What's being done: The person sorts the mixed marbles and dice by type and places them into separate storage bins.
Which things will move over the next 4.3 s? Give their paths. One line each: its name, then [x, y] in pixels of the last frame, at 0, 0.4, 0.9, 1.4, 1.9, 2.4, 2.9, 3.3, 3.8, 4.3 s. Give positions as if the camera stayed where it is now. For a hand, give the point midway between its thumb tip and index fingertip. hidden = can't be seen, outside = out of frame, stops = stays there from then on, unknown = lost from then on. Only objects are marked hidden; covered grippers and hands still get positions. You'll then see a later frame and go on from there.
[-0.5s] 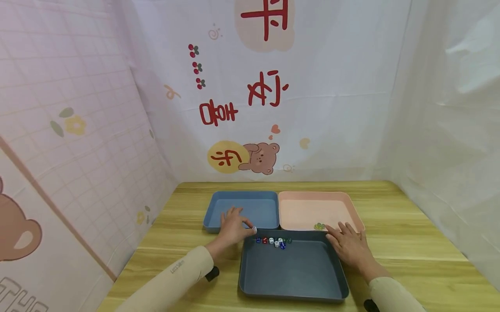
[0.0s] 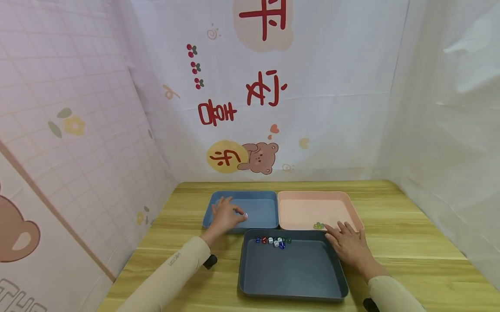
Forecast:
clear die: [246, 216] [241, 208] [237, 204] [231, 201] [229, 205] [229, 212] stops
left hand: [245, 219] [241, 212] [236, 206] [231, 203] [228, 205] [229, 202] [237, 200] [244, 203] [248, 209] [253, 220]

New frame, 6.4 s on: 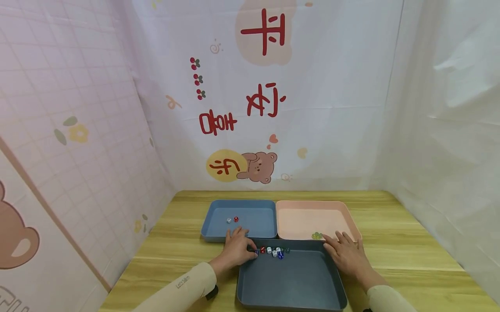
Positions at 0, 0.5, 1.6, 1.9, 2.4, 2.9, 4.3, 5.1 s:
blue die: [257, 252] [256, 251] [243, 226] [237, 217] [228, 207] [220, 214] hidden [221, 222]
left hand: [256, 257] [256, 254] [243, 230] [237, 221] [227, 210] [219, 217] [233, 211] [252, 236]

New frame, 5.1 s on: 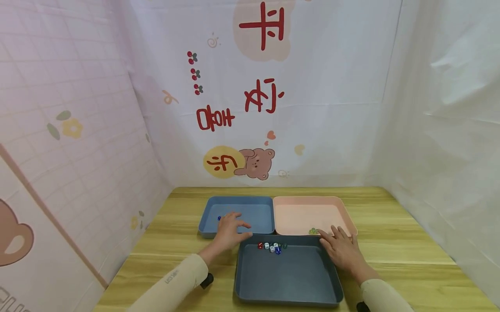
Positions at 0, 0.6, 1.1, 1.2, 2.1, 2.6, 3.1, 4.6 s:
red die: [260, 245] [260, 245] [261, 246] [261, 246] [262, 247] [259, 239] [252, 226] [240, 209]
left hand: [251, 233] [257, 245] [260, 249] [260, 250] [261, 251] [259, 243] [252, 230] [239, 213]

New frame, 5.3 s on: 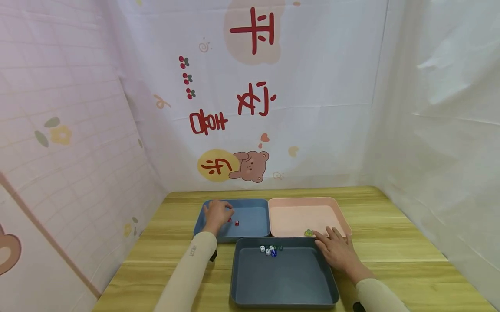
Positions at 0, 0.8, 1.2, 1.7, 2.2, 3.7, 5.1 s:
white die: [263, 248] [263, 248] [263, 248] [262, 249] [262, 250] [229, 211] hidden
left hand: [234, 211] [252, 220] [261, 241] [263, 251] [262, 253] [230, 215] [238, 214]

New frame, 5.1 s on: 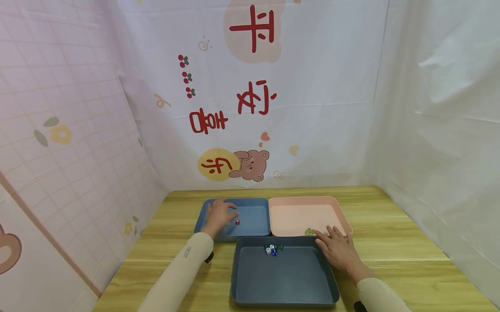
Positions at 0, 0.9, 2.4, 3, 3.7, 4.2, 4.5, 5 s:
white die: [268, 250] [268, 250] [268, 251] [260, 230] [232, 209] [234, 218] stops
left hand: [238, 213] [268, 243] [269, 254] [261, 234] [233, 213] [232, 215] [231, 211] [235, 209]

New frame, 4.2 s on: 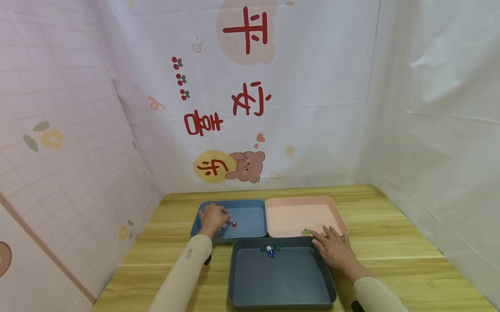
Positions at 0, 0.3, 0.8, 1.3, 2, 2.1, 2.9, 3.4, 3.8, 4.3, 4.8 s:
blue die: [271, 254] [271, 254] [271, 254] [271, 254] [271, 254] [271, 254] [272, 256] [271, 254] [263, 238] [237, 215] [213, 217]
left hand: [228, 217] [227, 213] [232, 210] [250, 215] [271, 250] [271, 253] [272, 259] [271, 256] [264, 241] [237, 219] [213, 220]

